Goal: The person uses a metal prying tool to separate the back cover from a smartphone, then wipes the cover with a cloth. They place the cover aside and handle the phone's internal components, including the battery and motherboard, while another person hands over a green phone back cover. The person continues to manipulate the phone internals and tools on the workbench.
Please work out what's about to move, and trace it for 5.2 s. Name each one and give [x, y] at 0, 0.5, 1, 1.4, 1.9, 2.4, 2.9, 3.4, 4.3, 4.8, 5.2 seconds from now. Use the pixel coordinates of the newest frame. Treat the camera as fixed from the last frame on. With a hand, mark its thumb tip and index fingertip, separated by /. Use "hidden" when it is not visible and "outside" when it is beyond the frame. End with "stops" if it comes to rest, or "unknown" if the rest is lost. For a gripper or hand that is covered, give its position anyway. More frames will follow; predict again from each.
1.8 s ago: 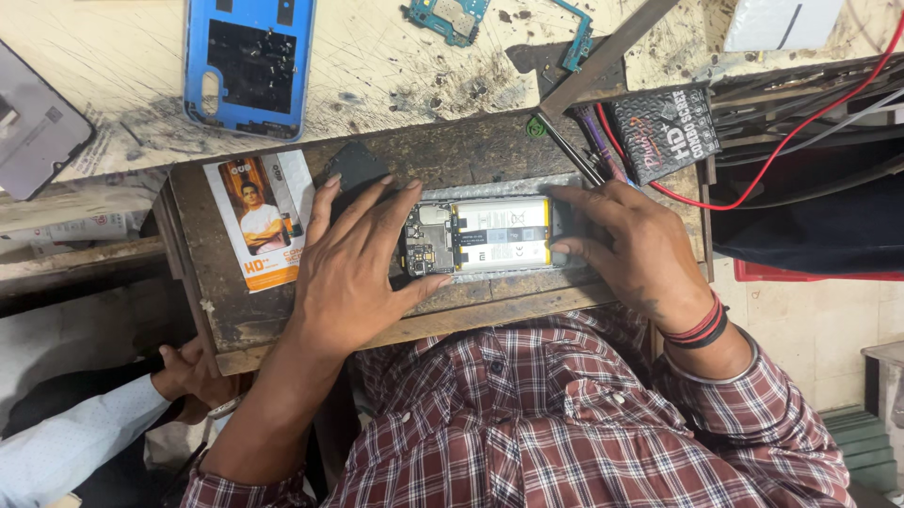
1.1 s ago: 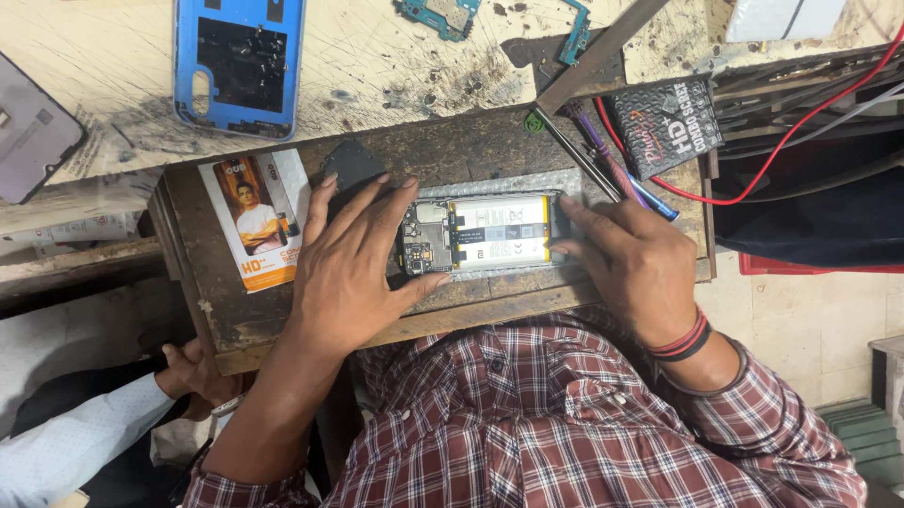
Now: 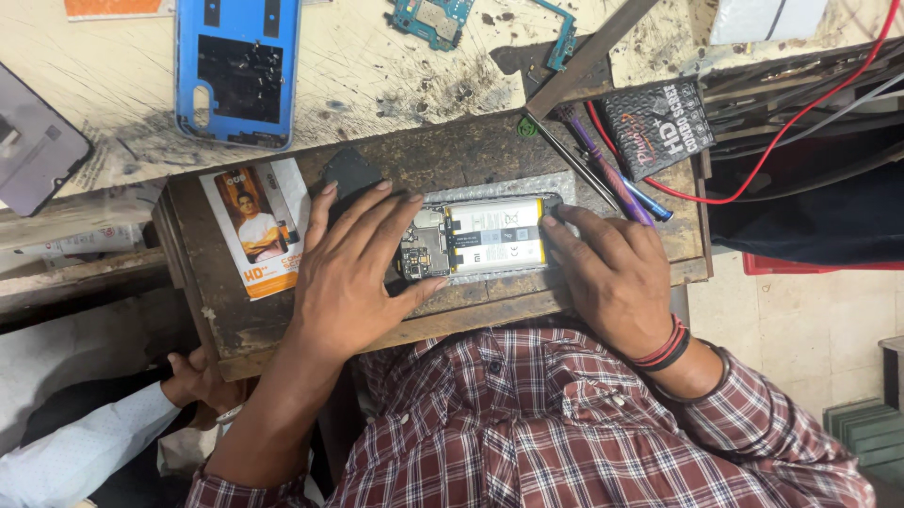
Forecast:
opened smartphone with black HIKO screen: [480, 236] [483, 236] [482, 235] [485, 235] [486, 234] [490, 233] [508, 208] [519, 205] [508, 227] [502, 227] [492, 237]
left hand: [443, 285]/[414, 199] [463, 282]/[449, 189] [464, 280]/[465, 190] [481, 280]/[496, 189] [510, 279]/[535, 187] [515, 276]/[544, 189] [540, 252]/[558, 170] [546, 244]/[567, 161] [533, 265]/[549, 184] [526, 272]/[538, 188] [520, 282]/[535, 196]
right hand: [555, 260]/[550, 217] [544, 260]/[558, 200] [541, 259]/[559, 199] [539, 261]/[560, 197] [541, 266]/[566, 190] [543, 266]/[565, 191] [568, 239]/[575, 168] [585, 222]/[584, 183] [569, 242]/[568, 201] [563, 245]/[559, 202] [568, 271]/[562, 252]

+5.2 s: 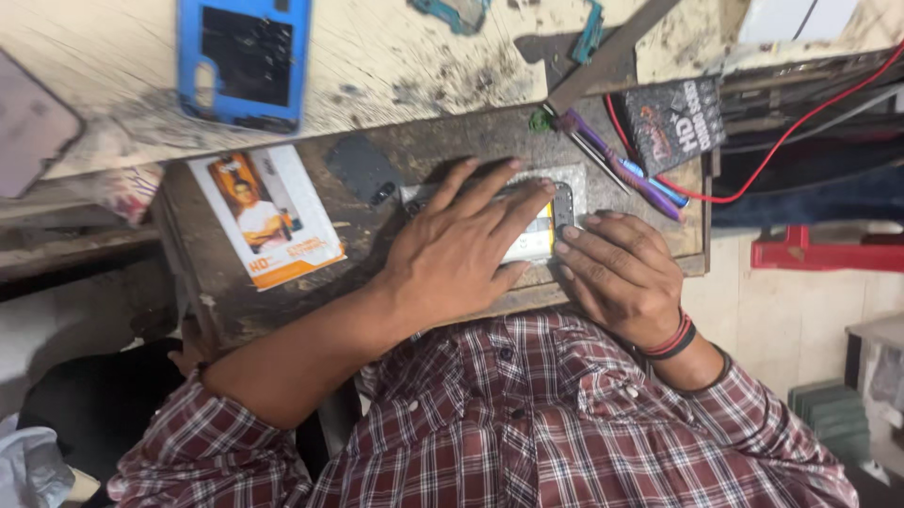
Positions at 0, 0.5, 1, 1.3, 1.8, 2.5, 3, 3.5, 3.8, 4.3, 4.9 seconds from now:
blue precision screwdriver: [650, 179] [650, 179] [650, 179] [650, 179] [634, 171] [693, 196] [717, 174] [515, 66] [430, 28] [444, 9] [608, 119]
left hand: [520, 272]/[541, 187] [524, 274]/[554, 213] [523, 275]/[551, 219] [518, 278]/[549, 218] [525, 272]/[557, 215] [531, 272]/[559, 213] [531, 255]/[547, 213] [498, 204]/[502, 186] [504, 196]/[502, 181] [508, 191]/[507, 175] [495, 177]/[479, 118]
right hand: [568, 262]/[564, 244] [562, 263]/[561, 244] [570, 273]/[567, 256] [631, 228]/[634, 209] [663, 198]/[666, 186] [692, 207]/[709, 202] [708, 182]/[718, 176] [536, 75]/[542, 62] [445, 30]/[450, 10] [466, 10]/outside [664, 106]/[639, 109]

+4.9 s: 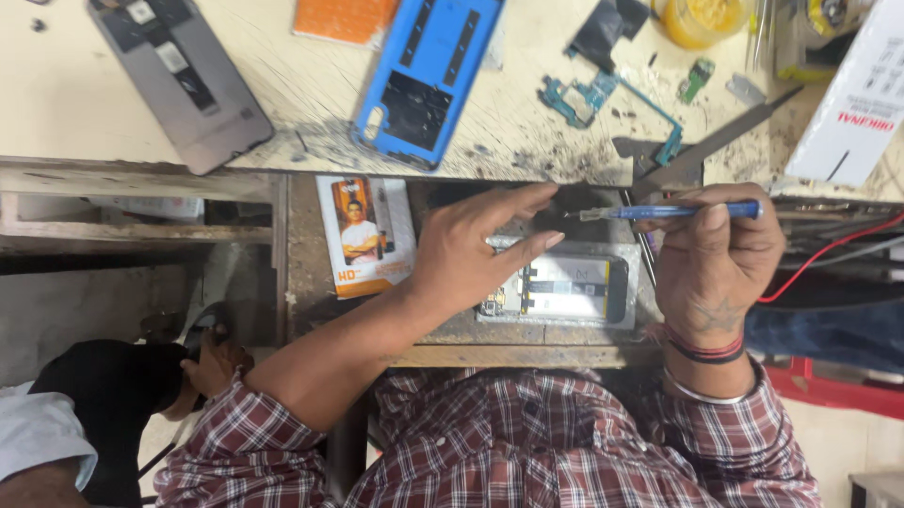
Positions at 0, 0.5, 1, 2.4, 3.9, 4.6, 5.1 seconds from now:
opened smartphone with black HIKO screen: [555, 285] [555, 285] [555, 285] [555, 285] [530, 287] [536, 283] [563, 220]
blue precision screwdriver: [667, 212] [632, 227] [634, 231] [658, 236] [720, 296] stops
left hand: [555, 242]/[551, 190] [547, 249]/[543, 232] [541, 246]/[540, 235] [545, 245]/[541, 238] [491, 329]/[508, 272] [480, 290]/[510, 259] [560, 219]/[565, 187]
right hand: [716, 210]/[690, 210] [672, 222]/[653, 225] [671, 230]/[655, 233] [701, 239]/[679, 242] [559, 329]/[564, 273] [569, 319]/[567, 272] [583, 263]/[586, 244]

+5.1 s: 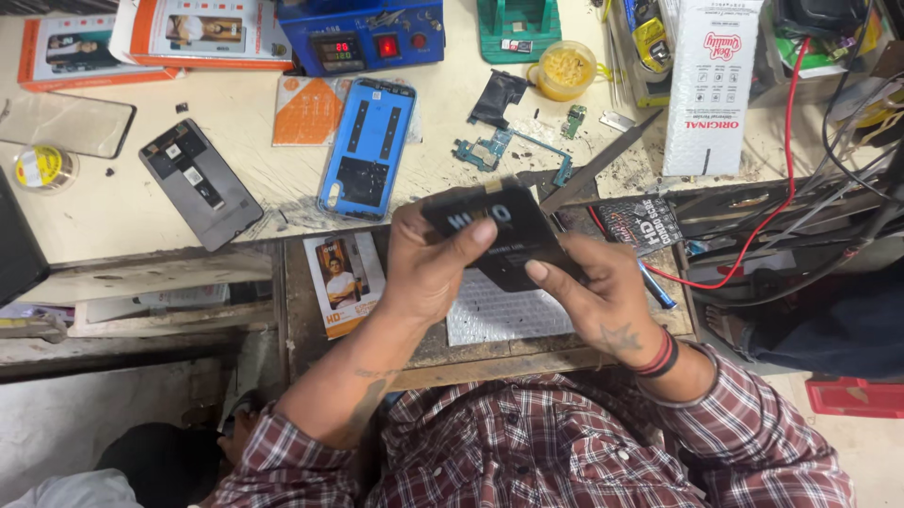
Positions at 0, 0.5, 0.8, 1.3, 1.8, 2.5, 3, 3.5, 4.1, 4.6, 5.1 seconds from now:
opened smartphone with black HIKO screen: [501, 236] [460, 237] [462, 241] [466, 249] [466, 250] [470, 247] [453, 246] [445, 244] [447, 245] [473, 246] [480, 240]
left hand: [490, 232]/[491, 208] [446, 210]/[452, 200] [452, 215]/[459, 203] [462, 223]/[467, 209] [463, 224]/[468, 215] [467, 219]/[472, 211] [448, 216]/[454, 208] [436, 217]/[440, 207] [440, 218]/[443, 210] [473, 215]/[477, 205] [479, 210]/[485, 205]
right hand: [532, 271]/[535, 256] [517, 256]/[502, 241] [514, 255]/[506, 244] [514, 260]/[506, 253] [512, 261]/[506, 255] [515, 255]/[507, 253] [494, 250]/[489, 251] [486, 251]/[479, 255] [488, 252]/[483, 255] [521, 253]/[515, 255] [528, 249]/[523, 250]

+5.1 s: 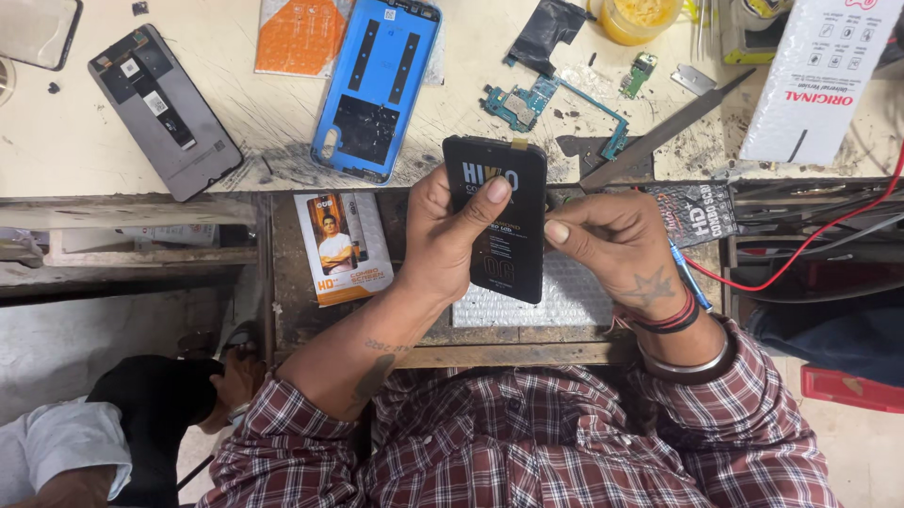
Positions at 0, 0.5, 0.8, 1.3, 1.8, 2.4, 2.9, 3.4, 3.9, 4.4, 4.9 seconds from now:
right hand: [550, 231]/[544, 230] [549, 233]/[543, 232] [549, 233]/[543, 233] [550, 233]/[543, 233] [549, 232]/[544, 234] [548, 234]/[544, 234] [548, 233]/[541, 232] [546, 235]/[539, 234] [546, 234]/[538, 235] [548, 235]/[542, 235] [516, 255]/[519, 237]

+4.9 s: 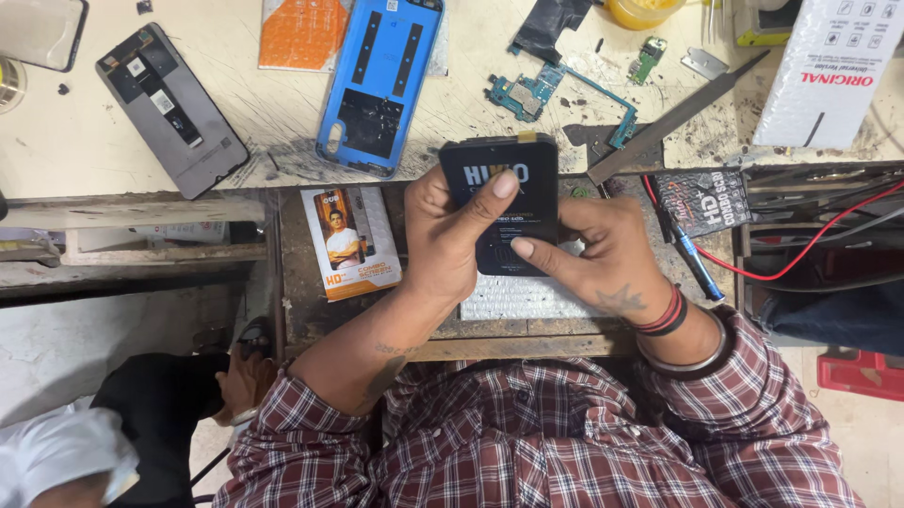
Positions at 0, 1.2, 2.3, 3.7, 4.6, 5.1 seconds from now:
opened smartphone with black HIKO screen: [501, 206] [480, 216] [485, 215] [491, 222] [556, 269] [560, 260]
white bubble sleeve marked ORIGINAL: [826, 68] outside outside stops
small yellow plastic tub: [643, 11] [643, 11] outside outside hidden hidden
yellow rubber band: hidden hidden [660, 2] outside [655, 219] [693, 240]
left hand: [504, 179]/[509, 174] [482, 218]/[501, 180] [491, 216]/[513, 185] [494, 225]/[519, 198] [543, 272]/[576, 230] [554, 271]/[568, 220]
right hand: [524, 247]/[527, 229] [709, 17]/outside outside [669, 2]/outside [684, 154]/[666, 233] [670, 298]/[668, 181]

